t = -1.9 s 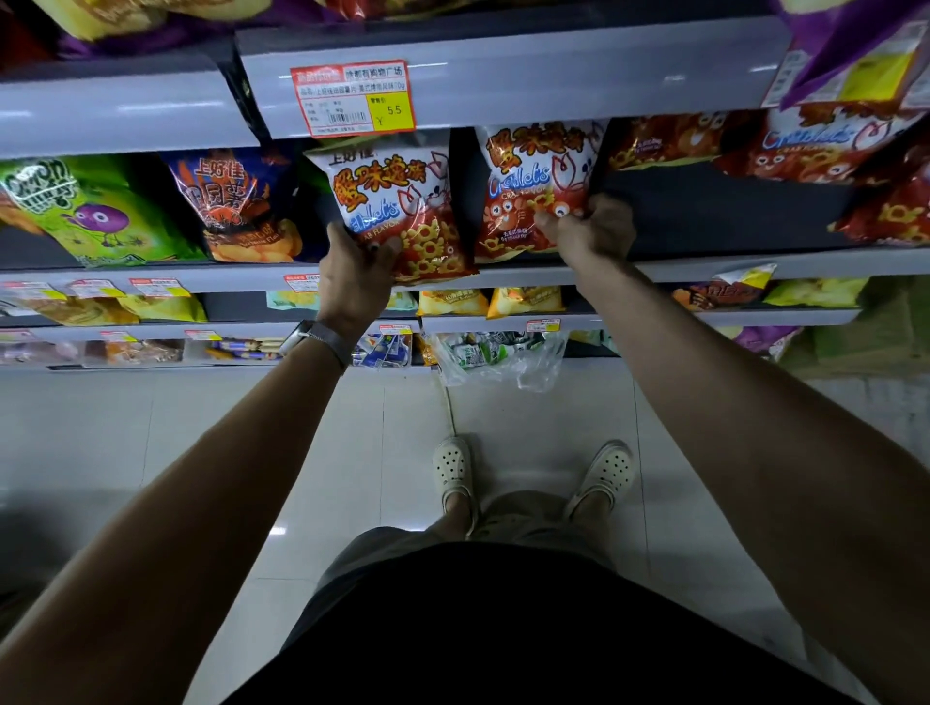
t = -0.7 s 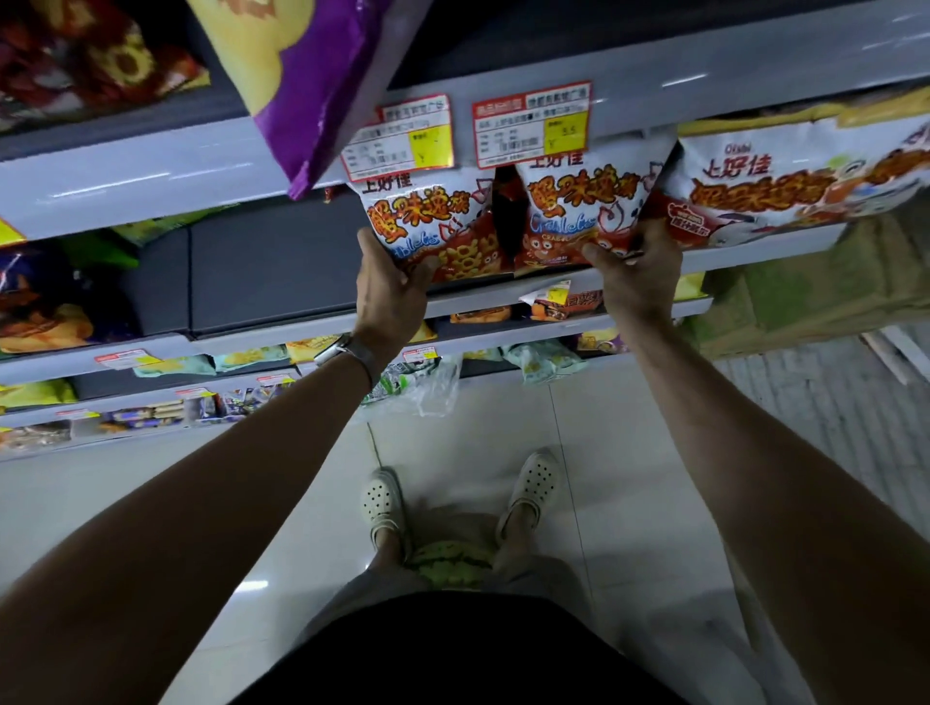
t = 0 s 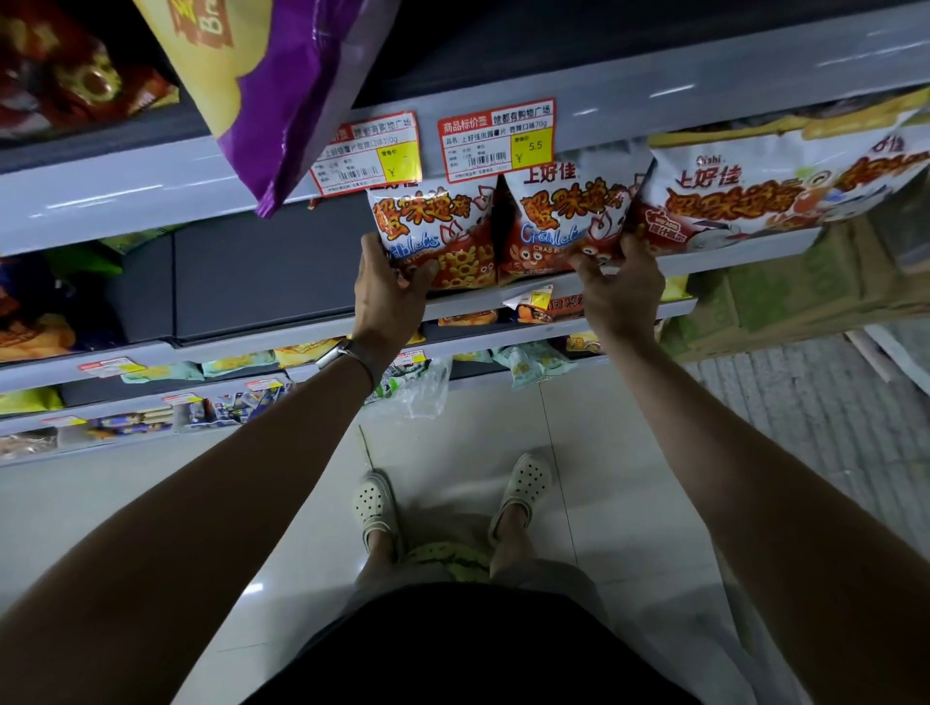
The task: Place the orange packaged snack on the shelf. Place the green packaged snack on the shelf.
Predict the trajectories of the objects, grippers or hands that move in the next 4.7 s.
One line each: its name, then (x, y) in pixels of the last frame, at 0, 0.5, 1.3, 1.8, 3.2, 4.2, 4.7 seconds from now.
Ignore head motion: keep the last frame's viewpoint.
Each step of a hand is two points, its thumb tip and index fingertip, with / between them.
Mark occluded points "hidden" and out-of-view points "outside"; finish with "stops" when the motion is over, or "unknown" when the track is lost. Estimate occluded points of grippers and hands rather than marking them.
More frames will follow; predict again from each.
orange and white crab snack bag: (570, 211) (572, 211) (589, 222) stops
navy and orange potato chip bag: (36, 313) (36, 313) (36, 313) (36, 313) (36, 313) outside outside
left hand: (430, 264)/(397, 248) (427, 274)/(397, 251) (354, 363)/(362, 345) (146, 478)/(164, 434) outside outside outside
right hand: (573, 255)/(599, 242) (584, 258)/(603, 247) (441, 366)/(465, 347) (190, 479)/(242, 455) outside outside/(33, 299) outside/(26, 309)

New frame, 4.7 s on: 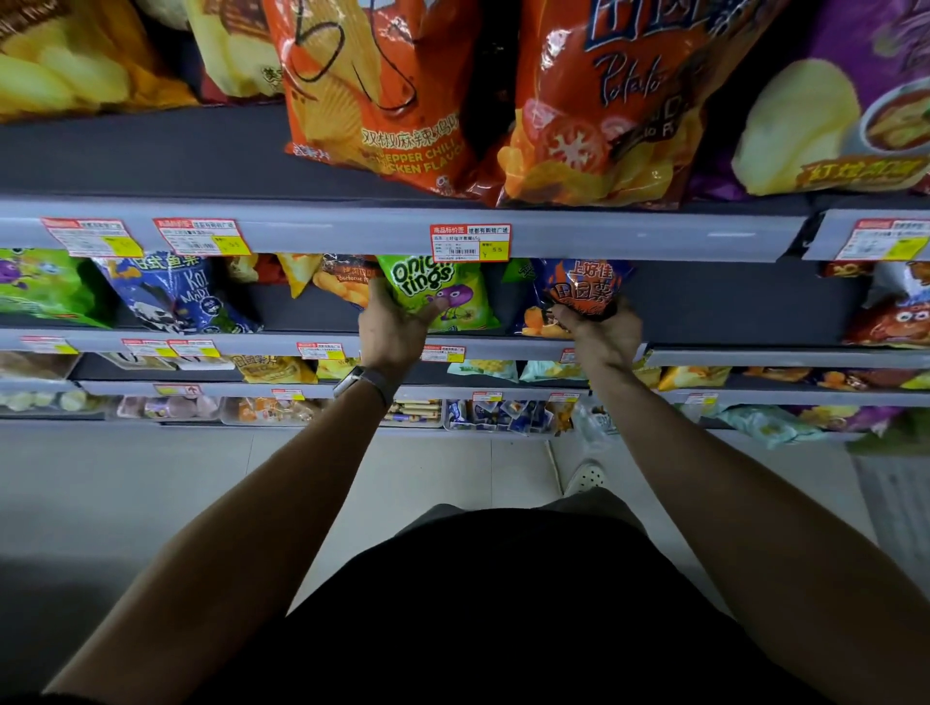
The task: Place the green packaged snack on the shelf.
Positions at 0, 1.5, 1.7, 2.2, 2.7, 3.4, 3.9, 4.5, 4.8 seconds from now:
green onion rings bag: (439, 291) (453, 324) (511, 313) (551, 294) (554, 296) (561, 295) stops
navy and orange potato chip bag: (577, 295) (442, 286) stops
left hand: (445, 299)/(402, 293) (461, 359)/(418, 352) (524, 341)/(478, 327) (564, 310)/(530, 302) (543, 332)/(522, 297) (525, 414)/(525, 386) (495, 495)/(476, 458) (307, 572)/(295, 535) (154, 613)/(156, 571)
right hand: (555, 306)/(588, 295) (519, 355)/(515, 352) (558, 358)/(557, 353) (583, 323)/(586, 298) (594, 306)/(590, 304) (563, 410)/(568, 389) (521, 494)/(518, 466) (354, 591)/(352, 546) (200, 602)/(219, 557)

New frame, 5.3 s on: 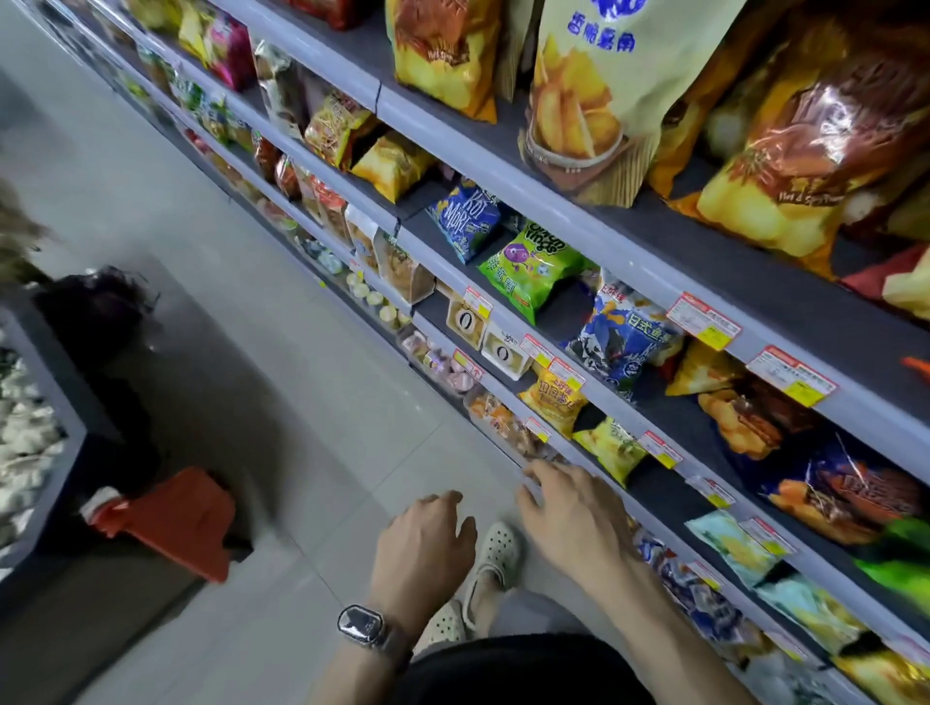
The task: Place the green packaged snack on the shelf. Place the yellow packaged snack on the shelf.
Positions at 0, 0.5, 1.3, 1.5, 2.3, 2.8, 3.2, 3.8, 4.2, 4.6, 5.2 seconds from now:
green onion rings bag: (530, 267) (530, 267) (530, 273) (533, 274) (426, 252) (477, 274) (577, 308) (624, 344) (624, 345) (613, 346) (613, 346)
blue Koi Mori snack bag: (622, 337) (622, 337) (618, 336) (621, 338) (530, 260) stops
left hand: (469, 511)/(462, 495) (503, 368)/(498, 361) (528, 268)/(514, 250) (534, 265)/(519, 258) (409, 267)/(397, 272) (455, 289)/(437, 292) (556, 316)/(538, 318) (598, 352)/(594, 347) (580, 359)/(583, 338) (497, 370)/(510, 369) (292, 302)/(308, 297)
right hand: (523, 478)/(526, 462) (556, 394)/(562, 392) (590, 332)/(632, 353) (595, 339)/(625, 358) (518, 260)/(533, 276) (536, 289)/(550, 296) (567, 349)/(584, 348) (618, 376)/(644, 377) (620, 389)/(648, 386) (530, 392)/(538, 399) (301, 302)/(324, 303)

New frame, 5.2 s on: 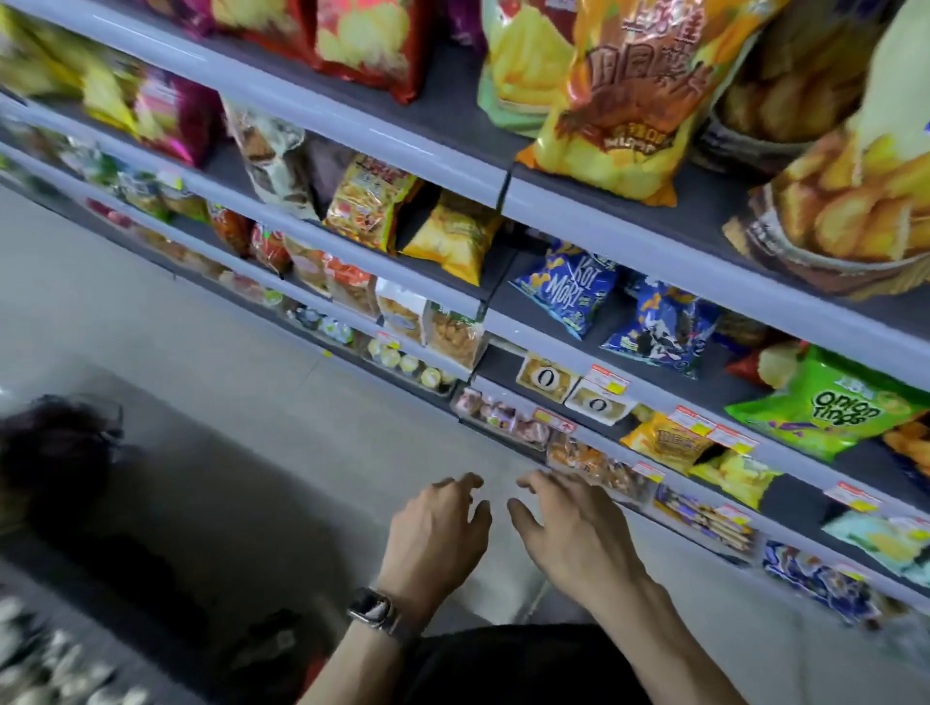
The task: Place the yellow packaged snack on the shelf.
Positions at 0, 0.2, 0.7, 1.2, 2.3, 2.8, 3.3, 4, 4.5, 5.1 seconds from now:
yellow prawn crackers bag: (371, 201) (371, 201) (371, 201) (371, 201) (364, 202) (354, 197) (290, 220) (337, 227) (430, 226) (432, 229)
small yellow potato chip bag: (453, 235) (453, 235) (453, 235) (453, 235) (441, 234) (435, 230) (360, 188) (341, 183) stops
left hand: (486, 491)/(484, 467) (432, 452)/(432, 431) (368, 356)/(365, 345) (348, 313)/(350, 306) (368, 210)/(340, 186) (351, 202)/(338, 198) (284, 247)/(277, 234) (324, 255)/(319, 239) (423, 237)/(415, 230) (412, 247)/(413, 238)
right hand: (509, 494)/(515, 473) (460, 469)/(468, 447) (409, 346)/(416, 338) (384, 298)/(394, 299) (451, 216)/(495, 268) (440, 223)/(487, 253) (372, 217)/(390, 218) (396, 241)/(398, 244) (429, 256)/(453, 262) (436, 265)/(459, 271)

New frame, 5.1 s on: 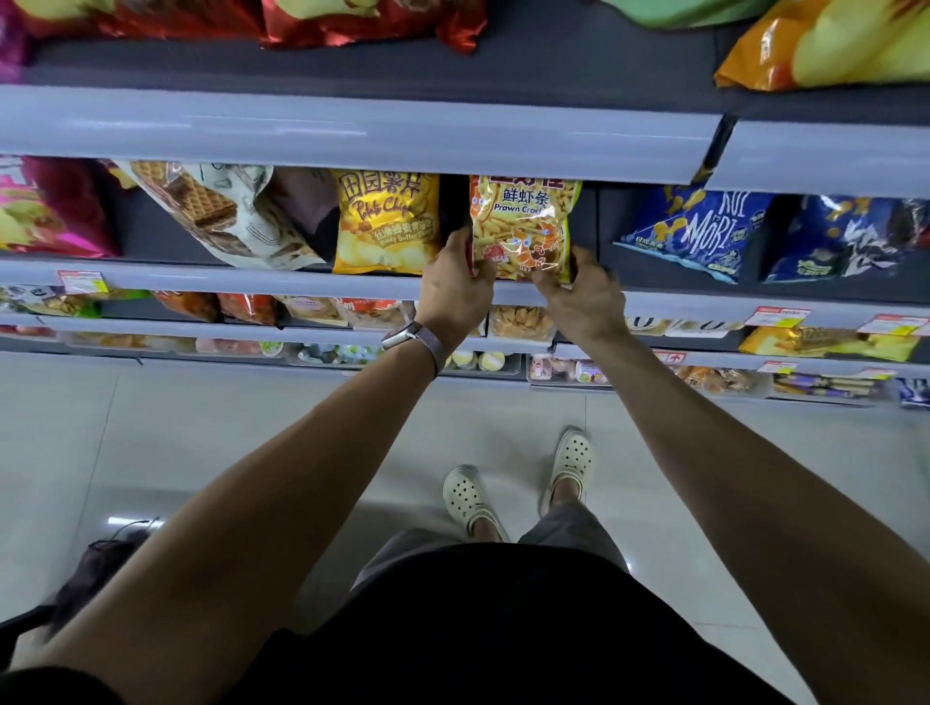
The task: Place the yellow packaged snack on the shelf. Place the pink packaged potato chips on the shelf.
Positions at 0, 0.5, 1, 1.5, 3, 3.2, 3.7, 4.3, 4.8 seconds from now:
left hand: (490, 257)/(478, 240) (481, 314)/(465, 274) (451, 393)/(441, 359) (377, 485)/(357, 450) outside outside outside outside outside
right hand: (535, 269)/(557, 259) (538, 317)/(561, 278) (492, 381)/(494, 348) (427, 473)/(422, 437) outside outside outside outside outside

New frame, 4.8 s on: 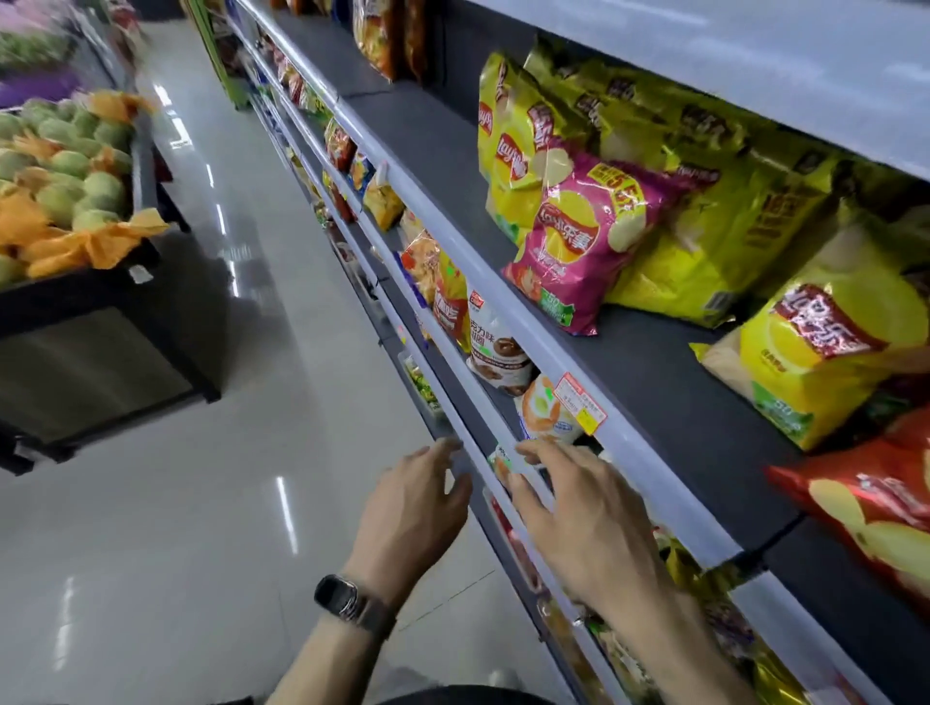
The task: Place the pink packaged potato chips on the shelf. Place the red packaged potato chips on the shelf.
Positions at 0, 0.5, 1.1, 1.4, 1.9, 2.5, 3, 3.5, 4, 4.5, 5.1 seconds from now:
pink Lay's chip bag: (589, 237) (589, 237) (580, 242) (596, 252) (532, 186) (433, 195) (499, 231) (747, 302) (830, 317) (822, 320) (822, 320)
yellow Lay's chip bag: (814, 331) (814, 331) (827, 323) (797, 320) (723, 297) (590, 231) (575, 234) (562, 237) stops
left hand: (470, 461)/(466, 432) (530, 299)/(524, 245) (572, 267)/(555, 217) (587, 273)/(580, 232) (515, 214)/(510, 185) (423, 220)/(417, 194) (480, 249)/(486, 210) (729, 315)/(724, 275) (834, 332)/(806, 286) (746, 390)/(751, 333) (820, 503)/(832, 437)
right hand: (514, 469)/(515, 442) (649, 370)/(676, 339) (737, 312)/(824, 332) (730, 290)/(842, 353) (670, 293)/(752, 290) (538, 210)/(631, 235) (567, 273)/(641, 244) (791, 417)/(800, 388) (792, 459)/(829, 437) (767, 468)/(806, 465) outside

